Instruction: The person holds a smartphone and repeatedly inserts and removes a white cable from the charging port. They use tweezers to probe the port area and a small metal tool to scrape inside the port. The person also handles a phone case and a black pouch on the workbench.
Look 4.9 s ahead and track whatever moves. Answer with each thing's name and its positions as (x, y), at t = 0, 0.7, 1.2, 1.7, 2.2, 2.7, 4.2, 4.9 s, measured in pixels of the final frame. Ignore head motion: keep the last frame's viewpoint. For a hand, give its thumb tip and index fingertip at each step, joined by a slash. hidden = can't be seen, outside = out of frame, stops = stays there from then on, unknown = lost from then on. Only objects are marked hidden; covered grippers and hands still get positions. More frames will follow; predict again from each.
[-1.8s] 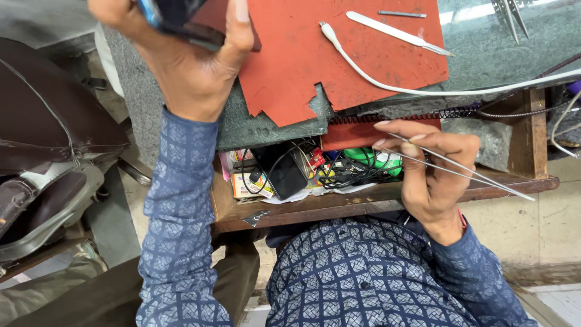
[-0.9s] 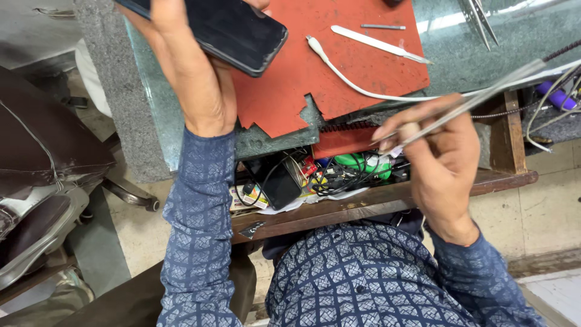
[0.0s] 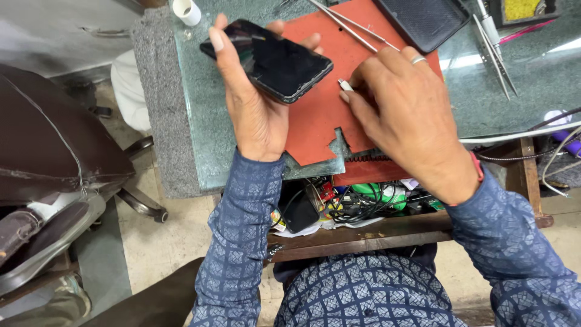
blue smartphone with black screen: (271, 61) (279, 67) (280, 66) (276, 62) (275, 65) (267, 69) (272, 76) (269, 77)
white charging cable: (490, 139) (508, 134) (509, 137) (554, 140) (547, 140) (549, 136) (547, 138) (544, 137)
left hand: (212, 46)/(227, 12) (239, 43)/(230, 11) (271, 51)/(224, 12) (241, 38)/outside (198, 42)/outside (193, 50)/(252, 5) (191, 62)/(259, 19) (191, 66)/(255, 22)
right hand: (344, 95)/(363, 85) (351, 112)/(357, 100) (353, 112)/(358, 103) (343, 117)/(353, 106) (343, 124)/(350, 116) (338, 128)/(343, 117) (340, 124)/(336, 127) (341, 126)/(338, 128)

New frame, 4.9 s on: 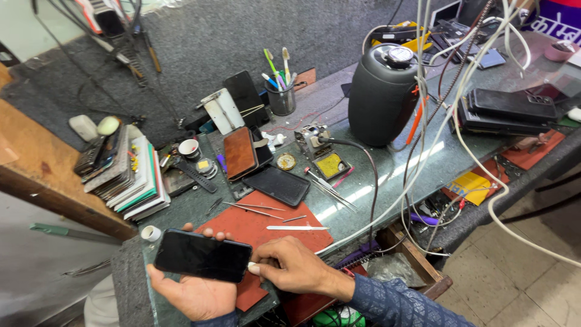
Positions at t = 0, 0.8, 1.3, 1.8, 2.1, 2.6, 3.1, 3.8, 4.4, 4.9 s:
blue smartphone with black screen: (202, 256) (204, 249) (205, 253) (206, 253) (209, 238) (236, 185) (232, 191) (231, 196) stops
white charging cable: (368, 227) (370, 228) (371, 226) (371, 223) (371, 224) (376, 225) (368, 228) (378, 226) stops
left hand: (147, 268)/(189, 228) (160, 232)/(186, 207) (176, 222)/(185, 206) (168, 227)/(188, 204) (156, 240)/(197, 204) (185, 182)/(235, 154) (182, 191)/(230, 161) (179, 190)/(224, 164) (179, 191)/(219, 165) (179, 191)/(218, 165)
right hand: (253, 269)/(255, 271) (261, 268)/(260, 267) (262, 266)/(263, 267) (262, 265)/(263, 266) (259, 253)/(261, 257) (275, 217)/(275, 221) (273, 220)/(272, 222) (271, 221)/(273, 219) (274, 218)/(276, 212) (275, 216)/(275, 210)

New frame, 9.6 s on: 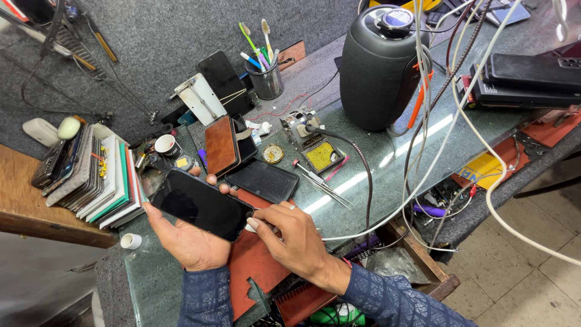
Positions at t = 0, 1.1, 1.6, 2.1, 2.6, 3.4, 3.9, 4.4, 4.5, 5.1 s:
blue smartphone with black screen: (202, 204) (204, 206) (197, 203) (196, 203) (194, 208) (195, 208) (188, 212) (208, 200) (204, 198) (197, 238)
white charging cable: (372, 229) (356, 231) (318, 246) (309, 251) (301, 252) (298, 251) (315, 248) (283, 268) stops
left hand: (140, 206)/(194, 171) (140, 206)/(196, 171) (138, 210)/(197, 173) (138, 211)/(197, 173) (137, 214)/(192, 188) (138, 215)/(191, 187) (132, 218)/(179, 188) (167, 195)/(197, 174) (158, 197)/(194, 169) (173, 236)/(160, 208)
right hand: (252, 224)/(254, 221) (254, 223)/(257, 216) (249, 222)/(250, 221) (245, 230)/(249, 226) (241, 237)/(243, 230) (246, 234)/(241, 223) (279, 190)/(273, 180) (260, 205)/(257, 196) (256, 213)/(253, 203) (236, 284)/(223, 245)

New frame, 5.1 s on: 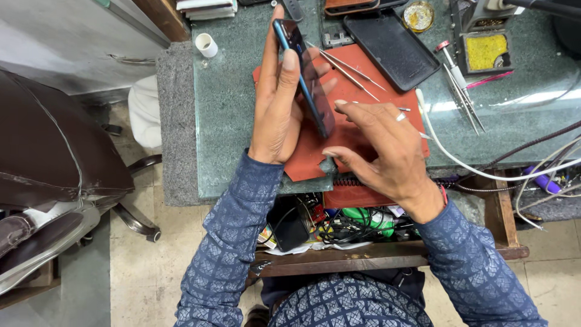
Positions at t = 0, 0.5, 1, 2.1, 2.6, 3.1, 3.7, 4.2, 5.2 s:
blue smartphone with black screen: (306, 78) (306, 84) (307, 87) (251, 95) (263, 95) (265, 94) (268, 94) (264, 93) (254, 95)
metal scalpel with flat handle: (423, 135) (423, 135) (423, 135) (385, 122) (397, 84) (374, 57) stops
small scalpel blade: hidden (291, 44) (291, 44) (291, 44) (291, 44) (291, 44) (307, 55) (324, 66) (317, 118)
left hand: (289, 59)/(274, 13) (305, 75)/(263, 30) (311, 76)/(264, 34) (249, 85)/(199, 61) (273, 90)/(211, 62) (283, 90)/(216, 59) (298, 100)/(219, 53) (293, 97)/(212, 53) (276, 90)/(202, 70)
right hand: (328, 151)/(343, 103) (347, 138)/(340, 115) (346, 138)/(340, 120) (400, 132)/(407, 123) (416, 96)/(428, 89) (314, 47)/(307, 43) (285, 30)/(288, 33) (331, 74)/(327, 63) (325, 125)/(323, 113)

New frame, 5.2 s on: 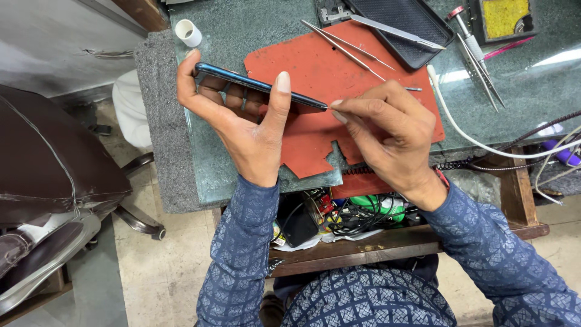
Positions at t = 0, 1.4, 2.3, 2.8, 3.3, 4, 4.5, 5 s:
white charging cable: (481, 146) (481, 146) (481, 146) (481, 146) (552, 156) (524, 151) (501, 152) (498, 150)
small scalpel blade: (330, 107) (327, 99) (323, 95) (333, 64) (355, 75) stops
left hand: (284, 80)/(198, 64) (285, 81)/(207, 79) (281, 82)/(204, 78) (277, 82)/(188, 66) (278, 86)/(189, 62) (250, 84)/(219, 53) (252, 85)/(217, 53) (271, 93)/(202, 56)
right hand: (342, 115)/(340, 103) (347, 115)/(333, 101) (343, 105)/(332, 97) (356, 82)/(345, 68) (440, 92)/(455, 90) (372, 127)/(372, 114) (351, 126)/(346, 113) (351, 123)/(350, 115)

